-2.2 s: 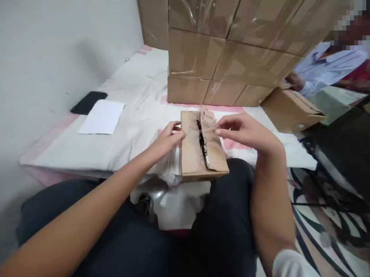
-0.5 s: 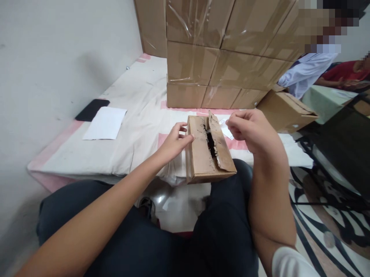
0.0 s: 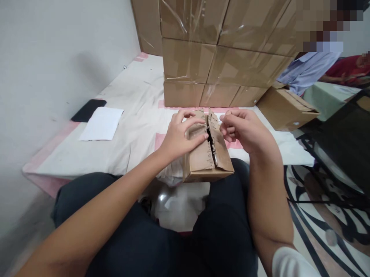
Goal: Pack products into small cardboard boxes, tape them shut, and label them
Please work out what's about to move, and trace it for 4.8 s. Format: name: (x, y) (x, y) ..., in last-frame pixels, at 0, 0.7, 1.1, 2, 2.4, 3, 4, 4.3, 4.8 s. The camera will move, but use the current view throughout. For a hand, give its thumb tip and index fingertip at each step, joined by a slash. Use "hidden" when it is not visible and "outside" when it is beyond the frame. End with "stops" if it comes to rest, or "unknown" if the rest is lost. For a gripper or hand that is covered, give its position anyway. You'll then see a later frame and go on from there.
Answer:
small cardboard box with torn flaps: (208, 146) (211, 149) (215, 149) stops
strip of clear tape: hidden (214, 120) (216, 118) (216, 120) (216, 121) (213, 122) (215, 126) (213, 129) (208, 127)
left hand: (206, 135)/(206, 124) (209, 126)/(206, 125) (214, 123)/(210, 123) (209, 125)/(207, 125) (208, 127)/(205, 126) (209, 129)/(207, 129) (210, 132)/(207, 132) (210, 132)/(207, 131) (200, 131)/(198, 132)
right hand: (218, 122)/(229, 126) (217, 113)/(223, 123) (222, 114)/(225, 123) (220, 122)/(220, 123) (223, 119)/(220, 123) (218, 127)/(216, 126) (222, 126)/(220, 126) (216, 134)/(214, 130) (213, 130)/(215, 124)

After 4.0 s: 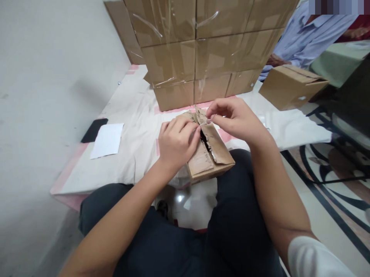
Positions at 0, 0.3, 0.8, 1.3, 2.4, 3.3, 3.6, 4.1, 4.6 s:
strip of clear tape: (204, 122) (202, 125) (197, 124) (194, 126) (190, 122) (189, 123) stops
left hand: (199, 128)/(198, 129) (199, 128)/(198, 128) (191, 129)/(190, 131) (189, 128)/(189, 132) (188, 127)/(190, 122) (186, 123)/(184, 129) (190, 125)/(187, 126) (187, 124)/(185, 127) (185, 122)/(184, 128)
right hand: (211, 120)/(208, 120) (205, 129)/(203, 125) (201, 125)/(202, 119) (193, 134)/(196, 122) (189, 123)/(192, 127) (187, 125)/(193, 130) (188, 128)/(192, 133) (188, 128)/(193, 134) (188, 128)/(195, 134)

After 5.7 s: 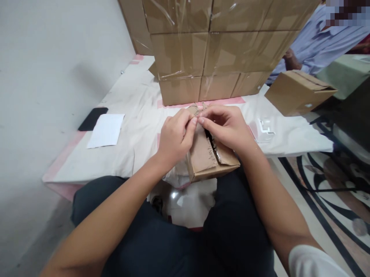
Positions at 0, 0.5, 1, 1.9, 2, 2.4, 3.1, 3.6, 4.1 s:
left hand: (196, 119)/(192, 129) (193, 115)/(188, 127) (192, 116)/(189, 119) (193, 119)/(190, 124) (191, 116)/(188, 126) (192, 121)/(192, 118) (194, 123)/(194, 117) (190, 120)/(194, 118) (189, 118)/(193, 115)

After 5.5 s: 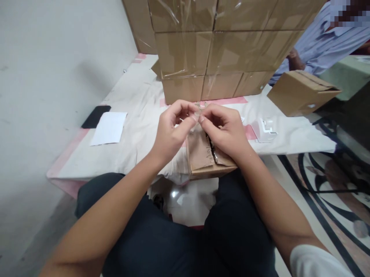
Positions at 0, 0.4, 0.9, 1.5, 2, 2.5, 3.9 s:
small cardboard box with torn flaps: (209, 143) (210, 142) (202, 144) (207, 143) (208, 143) (210, 139) (218, 136)
strip of clear tape: (198, 116) (194, 110) (184, 104) (200, 116) (209, 118) (216, 130) (245, 125)
left hand: (196, 115)/(198, 115) (190, 109)/(189, 113) (185, 108)/(183, 112) (198, 114)/(194, 120) (206, 125)/(199, 124) (208, 135)/(208, 124) (207, 136)/(206, 122)
right hand: (201, 119)/(202, 127) (199, 114)/(199, 111) (194, 131)/(193, 136) (198, 121)/(203, 129) (212, 118)/(215, 128) (226, 121)/(224, 130) (258, 122)/(254, 127)

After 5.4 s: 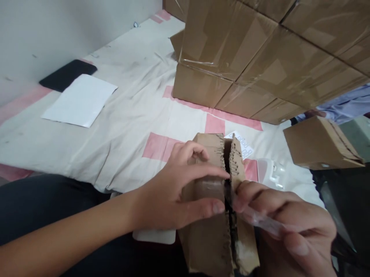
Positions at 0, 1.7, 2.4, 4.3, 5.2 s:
small cardboard box with torn flaps: (220, 204) (219, 201) (220, 201) (217, 195) (173, 139)
strip of clear tape: (260, 219) (225, 187) (219, 188) (216, 180) (167, 125)
sheet of blue-bordered labels: (241, 144) (241, 144) (241, 144) (241, 144) (229, 145)
left hand: (223, 208)/(229, 177) (204, 181)/(186, 192) (202, 182)/(183, 193) (197, 176)/(181, 177) (178, 164)/(159, 174)
right hand: (290, 248)/(274, 241) (241, 183)/(250, 201) (237, 181)/(250, 201) (251, 172)/(237, 164) (235, 154)/(234, 148)

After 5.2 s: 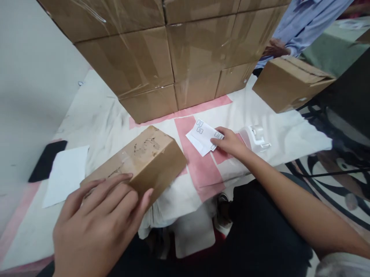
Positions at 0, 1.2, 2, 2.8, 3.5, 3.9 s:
small cardboard box with torn flaps: (139, 169) (142, 179) stops
strip of clear tape: (126, 162) (126, 177) stops
sheet of blue-bordered labels: (204, 136) (219, 219) (196, 212) (209, 171) (217, 145) (217, 145)
small label sticker: hidden hidden (189, 191) (181, 189) (180, 198) (177, 194)
left hand: (144, 192)/(128, 211) (208, 202)/(205, 211) (187, 200)/(190, 188) (178, 194)/(180, 185) (176, 200)/(172, 194) (177, 196)/(178, 191)
right hand: (213, 141)/(211, 135) (219, 203)/(217, 207) (194, 200)/(192, 212) unknown

